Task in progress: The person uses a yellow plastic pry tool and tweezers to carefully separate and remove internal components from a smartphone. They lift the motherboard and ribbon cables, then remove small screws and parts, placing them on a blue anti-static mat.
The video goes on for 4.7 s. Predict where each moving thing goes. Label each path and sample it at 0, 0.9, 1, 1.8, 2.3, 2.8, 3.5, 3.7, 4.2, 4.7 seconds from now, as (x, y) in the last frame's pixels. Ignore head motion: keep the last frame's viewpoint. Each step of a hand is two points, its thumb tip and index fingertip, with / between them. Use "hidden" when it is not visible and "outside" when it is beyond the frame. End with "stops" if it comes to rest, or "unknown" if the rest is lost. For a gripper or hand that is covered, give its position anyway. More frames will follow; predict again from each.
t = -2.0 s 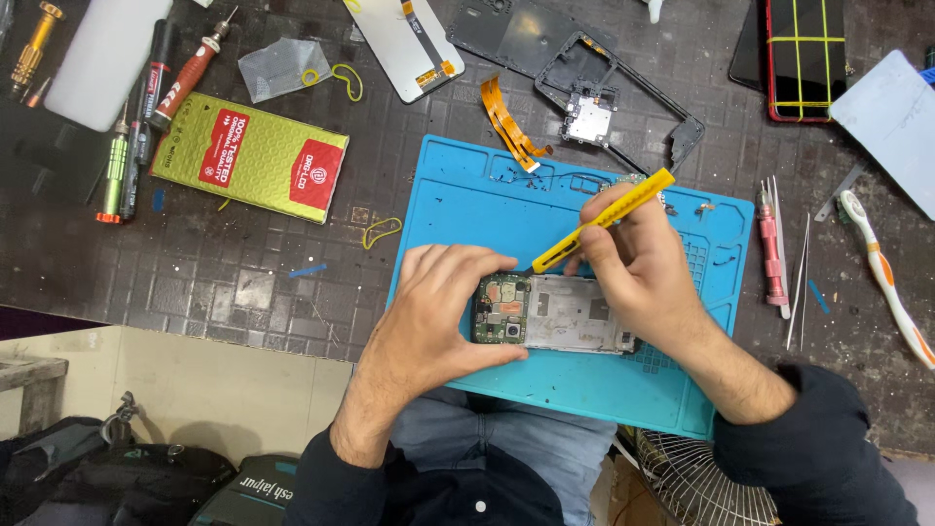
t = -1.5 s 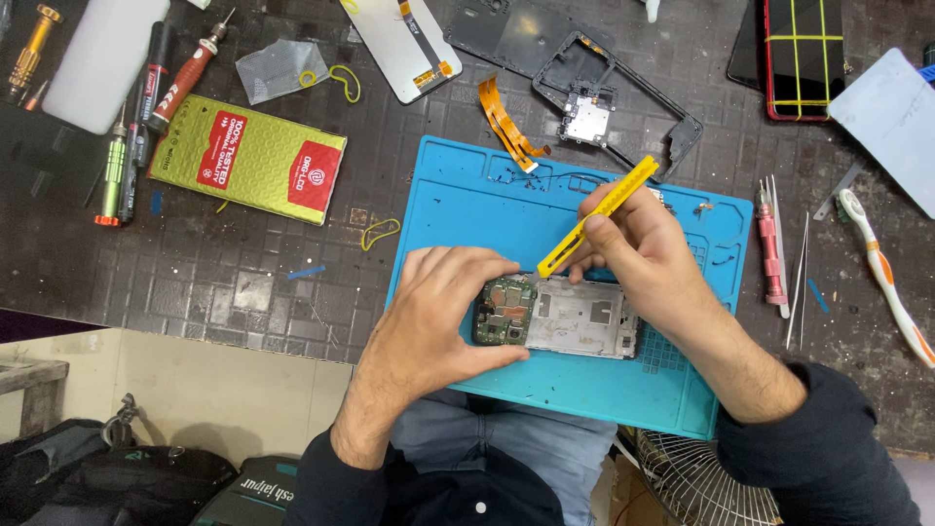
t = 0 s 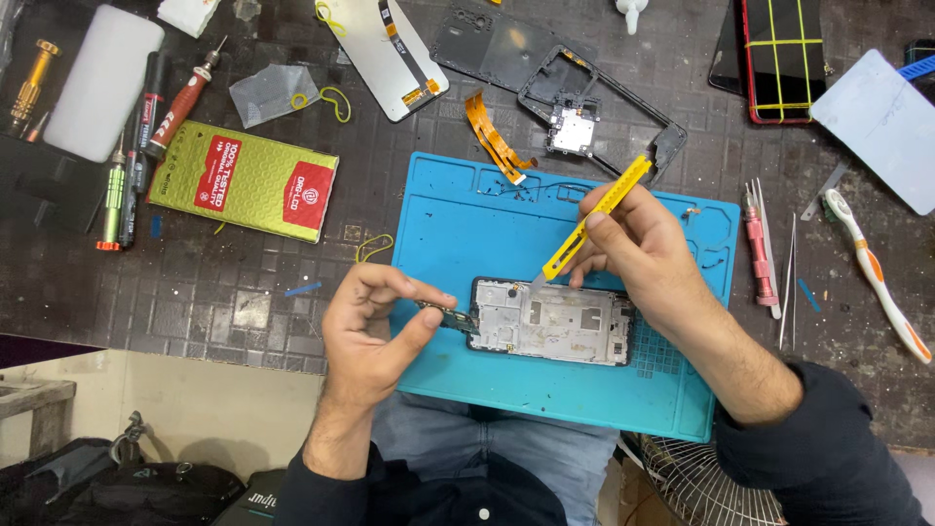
yellow utility knife pry tool: (596, 218) (645, 190) (643, 189) (616, 207) (606, 230) (600, 263) (569, 341) (591, 300) (603, 250) (599, 265)
green phone motherboard: (449, 314) (482, 124) (488, 104) (488, 78) (494, 85) (496, 89) (485, 94) stops
left hand: (437, 313)/(409, 290) (466, 88)/(439, 56) (470, 73)/(443, 38) (490, 97)/(469, 51) (498, 110)/(487, 75) (500, 119)/(492, 94) (506, 176)/(497, 143) (510, 300)/(501, 245) (514, 359)/(507, 276) (515, 358)/(508, 275)
right hand: (595, 215)/(583, 211) (644, 184)/(632, 180) (643, 184)/(631, 180) (602, 216)/(602, 195) (585, 247)/(590, 226) (569, 277)/(593, 267) (538, 328)/(561, 324) (555, 299)/(584, 292) (574, 261)/(596, 251) (564, 275)/(588, 263)

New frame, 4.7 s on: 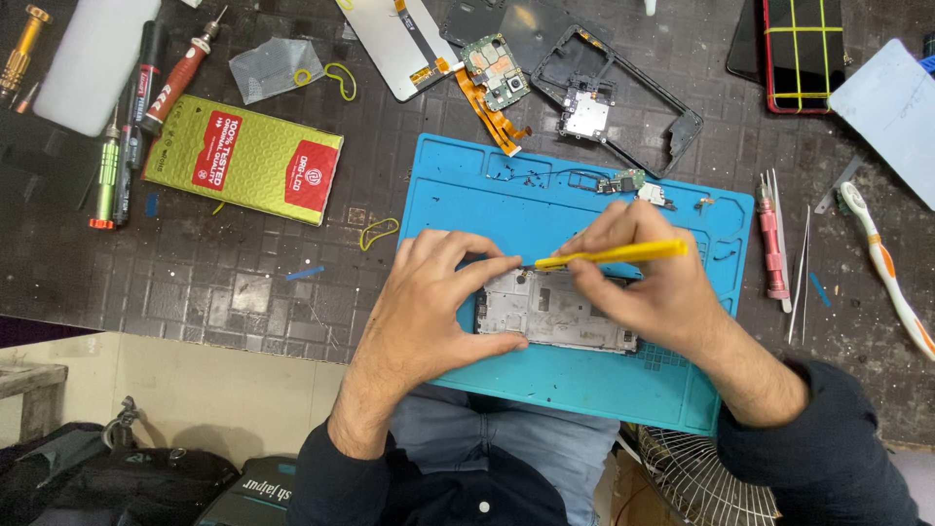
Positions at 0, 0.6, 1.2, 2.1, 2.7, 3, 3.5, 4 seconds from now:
yellow utility knife pry tool: (609, 256) (608, 219) (622, 239) (612, 259) (608, 260) (611, 251) (611, 241) (606, 237)
right hand: (573, 265)/(598, 253) (590, 225)/(596, 214) (599, 256)/(614, 233) (587, 275)/(600, 257) (585, 286)/(602, 272) (584, 280)/(604, 265) (589, 268)/(605, 250) (592, 258)/(618, 246)

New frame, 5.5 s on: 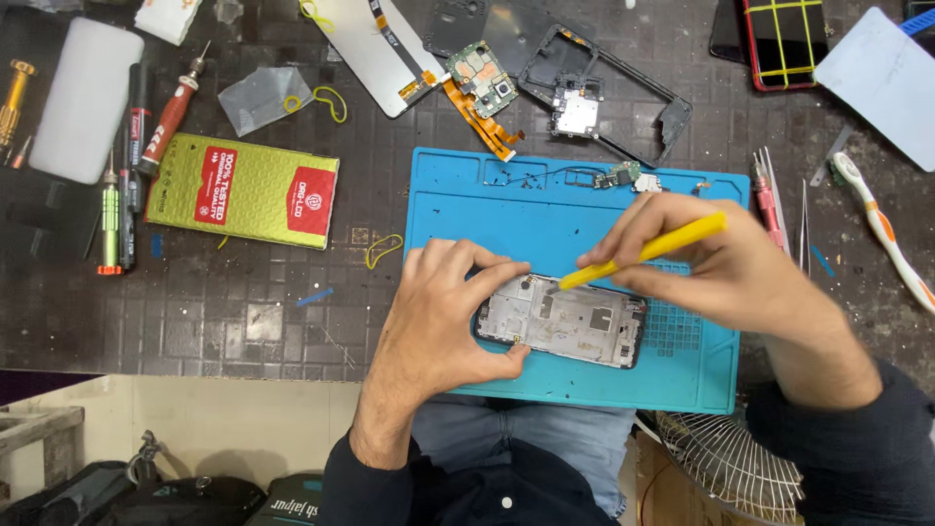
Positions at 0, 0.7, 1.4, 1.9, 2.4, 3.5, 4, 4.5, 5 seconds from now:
yellow utility knife pry tool: (643, 251) (860, 207) stops
smartphone chassis with silver interior: (561, 319) (566, 323) (568, 324) (568, 325) (567, 326) (565, 326) (555, 329) (541, 327) (558, 328)
flat silver tweezers: (774, 197) (774, 197) (774, 197) (774, 197) (782, 161) (599, 297) (573, 311) (543, 303) (580, 308)
left hand: (519, 350)/(523, 269) (528, 369)/(523, 285) stops
right hand: (623, 284)/(627, 268) (811, 241)/(839, 229) (785, 245)/(809, 236) (804, 223)/(810, 233) (780, 167)/(797, 170) (592, 302)/(594, 285) (567, 311)/(574, 301) (563, 312)/(571, 303) (567, 313)/(571, 294)

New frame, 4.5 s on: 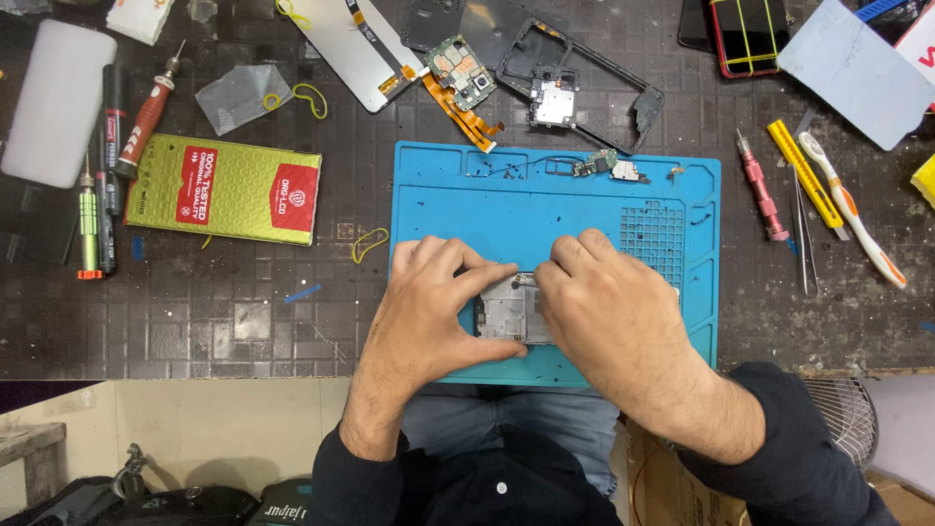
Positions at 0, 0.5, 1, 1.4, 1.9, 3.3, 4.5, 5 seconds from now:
flat silver tweezers: (530, 282) (566, 284) (562, 282) (558, 281) (559, 284) (573, 273) stops
small round black phone component: (516, 285) (516, 285) (516, 285) (516, 285) (514, 286) (499, 278) (511, 125) (511, 122)
left hand: (519, 357)/(511, 271) (519, 358)/(512, 271) (518, 357)/(508, 270) (519, 355)/(510, 269) (522, 319)/(511, 268) (492, 280)/(485, 275) (502, 129)/(500, 125) (508, 125)/(498, 123)
right hand: (550, 296)/(557, 286) (553, 296)/(556, 278) (549, 299)/(555, 292) (548, 295)/(548, 276) (549, 298)/(549, 280) (557, 278)/(564, 267) stops

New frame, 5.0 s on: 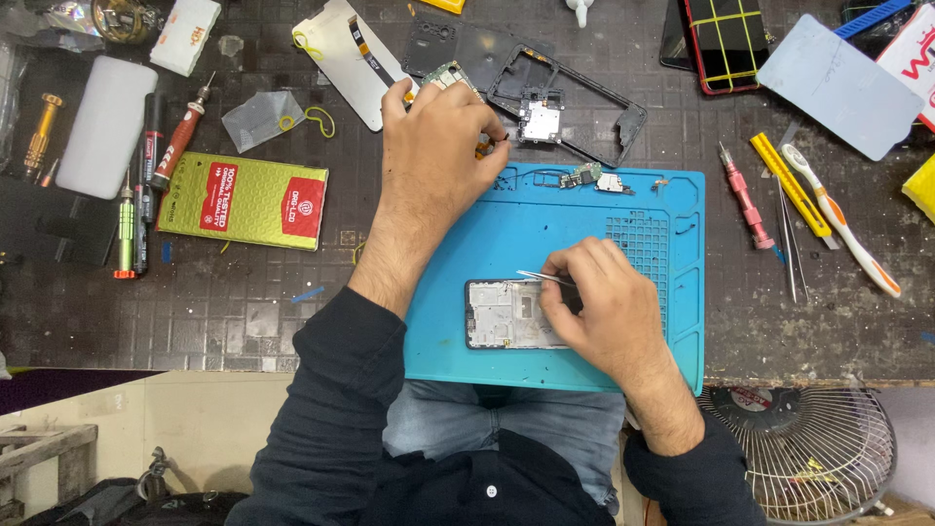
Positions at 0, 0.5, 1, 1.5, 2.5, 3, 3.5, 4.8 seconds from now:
smartphone chassis with silver interior: (533, 314) (533, 314) (533, 314) (533, 314) (533, 314) (533, 314) (533, 314) (555, 318)
flat silver tweezers: (557, 279) (557, 280) (559, 279) (605, 261) (698, 226) (695, 232) (692, 232) (721, 271)
left hand: (503, 140)/(493, 139) (502, 132)/(500, 130) (485, 231)/(471, 214) (484, 379)/(473, 283) (468, 215)/(466, 187) (504, 156)/(510, 92) (512, 135)/(517, 117) (497, 365)/(480, 284)
right hand: (548, 282)/(554, 273) (549, 283)/(556, 274) (554, 282)/(558, 274) (611, 262)/(620, 258) (739, 241)/(753, 237) (735, 239)/(747, 236) (733, 239)/(745, 236) (665, 251)/(688, 257)

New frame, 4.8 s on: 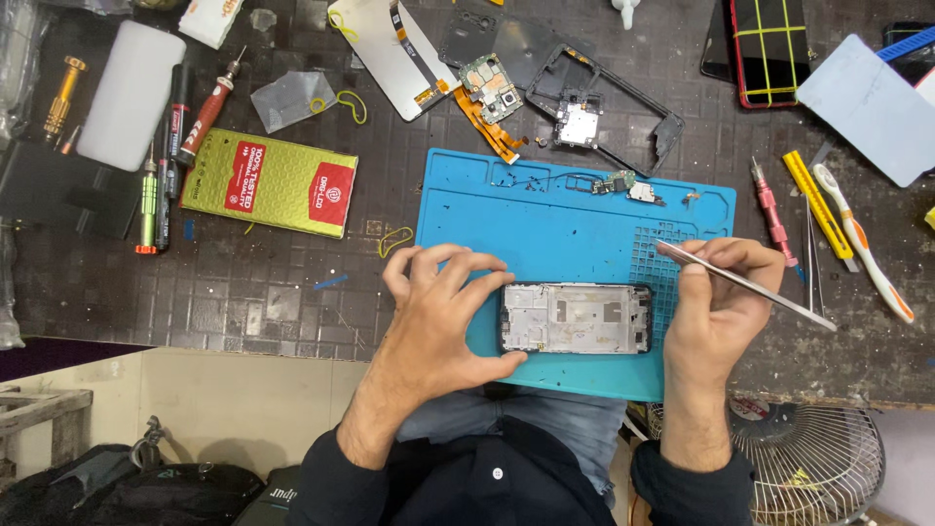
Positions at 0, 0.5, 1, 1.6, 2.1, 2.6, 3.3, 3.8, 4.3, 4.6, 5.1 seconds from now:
flat silver tweezers: (747, 285) (653, 316) (597, 342) (558, 325) (556, 329) (658, 350) (565, 324) (559, 323) (558, 325) (592, 321) (618, 308)
left hand: (515, 362)/(504, 281) (529, 361)/(523, 268) (524, 347)/(526, 331) (522, 362)/(526, 298) (530, 355)/(535, 285) (528, 356)/(535, 287) (532, 361)/(536, 285) (528, 358)/(532, 293) (512, 333)/(510, 323) (512, 320)/(508, 307) (527, 227)/(523, 217)
right hand: (690, 260)/(714, 268) (613, 313)/(633, 302) (564, 345)/(583, 318) (548, 331)/(556, 314) (545, 335)/(547, 319) (543, 335)/(543, 316) (544, 329)/(546, 316) (541, 330)/(547, 316) (542, 332)/(549, 320) (585, 323)/(592, 314) (607, 308)/(618, 303)

